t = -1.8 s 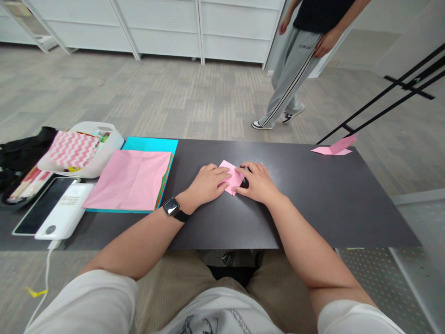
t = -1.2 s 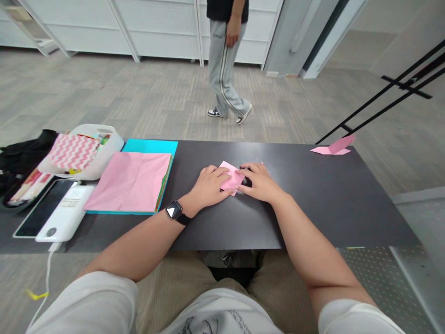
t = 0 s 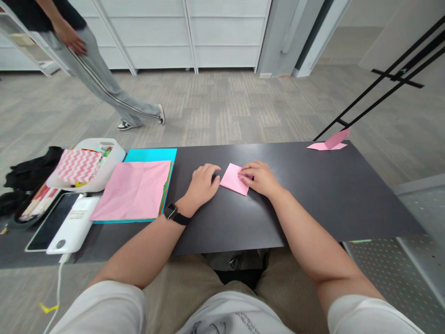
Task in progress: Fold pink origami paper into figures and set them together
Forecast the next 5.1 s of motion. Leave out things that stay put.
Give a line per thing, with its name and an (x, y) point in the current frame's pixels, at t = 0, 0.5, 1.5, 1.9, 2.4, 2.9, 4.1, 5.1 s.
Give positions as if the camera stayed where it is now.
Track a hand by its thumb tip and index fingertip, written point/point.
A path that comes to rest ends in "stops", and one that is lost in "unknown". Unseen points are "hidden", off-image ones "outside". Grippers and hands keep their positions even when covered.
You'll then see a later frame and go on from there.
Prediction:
left hand: (217, 178)/(221, 172) (221, 182)/(228, 178) (223, 182)/(228, 182) (223, 185)/(227, 187) (222, 182)/(223, 182) (225, 182)/(223, 178) (228, 192)/(234, 185) (230, 209)/(238, 198)
right hand: (240, 177)/(237, 176) (244, 176)/(237, 175) (240, 183)/(233, 179) (238, 190)/(232, 180) (238, 189)/(230, 183) (237, 189)/(229, 183) (239, 183)/(233, 178) (237, 183)/(233, 177)

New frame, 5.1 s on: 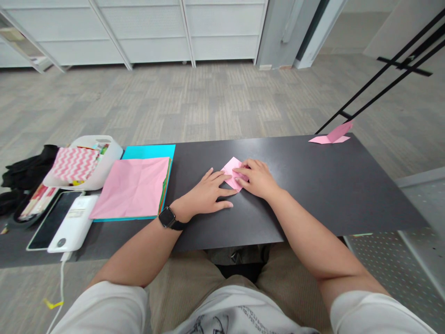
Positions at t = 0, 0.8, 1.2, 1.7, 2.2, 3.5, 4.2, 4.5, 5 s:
pink origami paper square: (233, 173) (233, 173) (234, 173) (234, 174) (229, 182) (232, 189) stops
left hand: (230, 205)/(238, 194) (231, 209)/(238, 197) (230, 192)/(236, 182) (224, 182)/(229, 172) (222, 176)/(221, 168) (223, 178)/(229, 169) (225, 180)/(225, 181) (220, 184)/(225, 186) (222, 194)/(230, 189)
right hand: (237, 179)/(233, 172) (237, 181)/(233, 172) (235, 183)/(233, 172) (235, 184)/(233, 173) (232, 193)/(227, 181) (236, 178)/(235, 178) (237, 179)/(233, 181) (240, 181)/(232, 183) (243, 181)/(234, 184)

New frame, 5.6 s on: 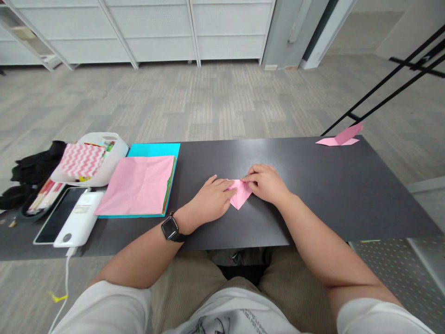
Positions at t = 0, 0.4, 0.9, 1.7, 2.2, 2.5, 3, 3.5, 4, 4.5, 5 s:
pink origami paper square: (239, 193) (240, 193) (240, 193) (237, 196) (237, 190) (237, 189) (237, 184) (236, 185) (237, 182) (238, 180) (241, 180)
left hand: (230, 198)/(238, 194) (230, 199)/(238, 194) (230, 200)/(237, 194) (232, 189)/(238, 175) (229, 188)/(232, 180) (229, 188)/(232, 179) (230, 181)/(232, 176) (232, 181)/(232, 176) (229, 175)/(223, 183) (234, 186)/(229, 179) (232, 187)/(238, 178)
right hand: (248, 181)/(239, 183) (249, 181)/(240, 183) (250, 180)/(242, 182) (243, 185)/(237, 181) (245, 178)/(241, 174) (243, 177)/(239, 177) (243, 172)/(242, 178) (243, 185)/(240, 181) (245, 180)/(242, 177) (244, 181)/(243, 175) (247, 184)/(240, 174)

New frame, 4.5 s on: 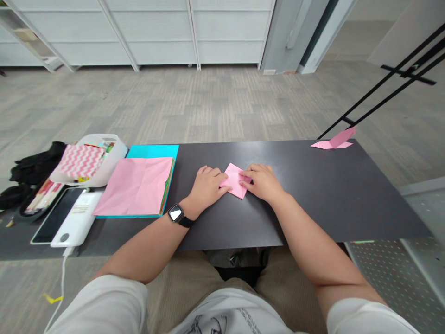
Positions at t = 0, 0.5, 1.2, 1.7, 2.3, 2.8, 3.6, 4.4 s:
pink origami paper square: (235, 181) (238, 182) (237, 181) (234, 181) (235, 183) (236, 186) (236, 189) (239, 198)
left hand: (231, 187)/(227, 180) (229, 188)/(235, 179) (233, 194)/(236, 189) (229, 185)/(231, 187) (231, 185)/(231, 181) (228, 181)/(233, 180) (224, 180)/(229, 179) (221, 184)/(236, 188)
right hand: (241, 182)/(240, 176) (244, 185)/(237, 175) (243, 196)/(236, 175) (245, 186)/(240, 183) (244, 180)/(239, 183) (240, 183)/(237, 178) (242, 182)/(244, 186) (241, 186)/(239, 186)

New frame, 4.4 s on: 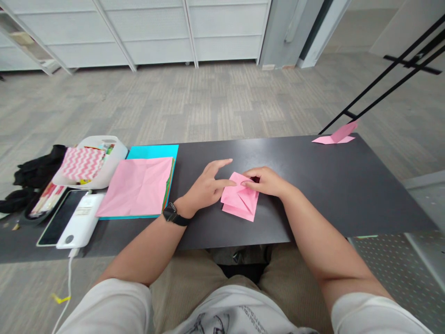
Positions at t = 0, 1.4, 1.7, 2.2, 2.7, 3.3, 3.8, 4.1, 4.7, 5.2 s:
pink origami paper square: (240, 196) (234, 181) (234, 180) (236, 180) (237, 181) (236, 182) (235, 176) (236, 175) (232, 172) (232, 171)
left hand: (222, 183)/(237, 186) (222, 188)/(231, 185) (226, 191)/(234, 187) (226, 191)/(233, 184) (228, 192)/(228, 190) (228, 194)/(226, 194) (228, 186)/(233, 182) (226, 185)/(234, 181) (225, 184)/(232, 183) (230, 192)/(235, 189)
right hand: (242, 184)/(240, 185) (240, 183)/(239, 185) (242, 180)/(235, 178) (244, 176)/(236, 173) (244, 180)/(248, 180) (244, 182)/(245, 183) (246, 173)/(245, 173) (253, 167)/(251, 168) (241, 184)/(236, 182) (240, 188)/(236, 188)

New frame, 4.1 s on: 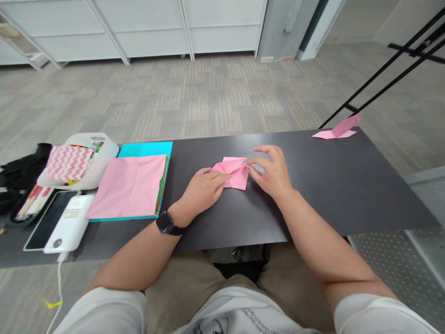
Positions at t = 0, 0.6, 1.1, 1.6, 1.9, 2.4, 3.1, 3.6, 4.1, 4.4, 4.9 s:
pink origami paper square: (232, 173) (229, 170) (229, 169) (230, 171) (230, 171) (226, 165) (234, 165) stops
left hand: (223, 183)/(231, 179) (221, 183)/(229, 181) (227, 190)/(232, 187) (227, 192)/(233, 188) (228, 193)/(233, 187) (223, 190)/(231, 183) (217, 180)/(219, 180) (219, 182)/(222, 183) (220, 184)/(219, 185) (217, 183)/(216, 183) (248, 203)/(252, 182)
right hand: (250, 164)/(248, 165) (238, 182)/(233, 180) (237, 187)/(233, 186) (248, 172)/(243, 171) (252, 164)/(247, 164) (235, 182)/(230, 181) (246, 173)/(243, 174) (247, 171)/(245, 173) (248, 171)/(245, 174) (249, 171)/(243, 169) (246, 174)/(242, 169)

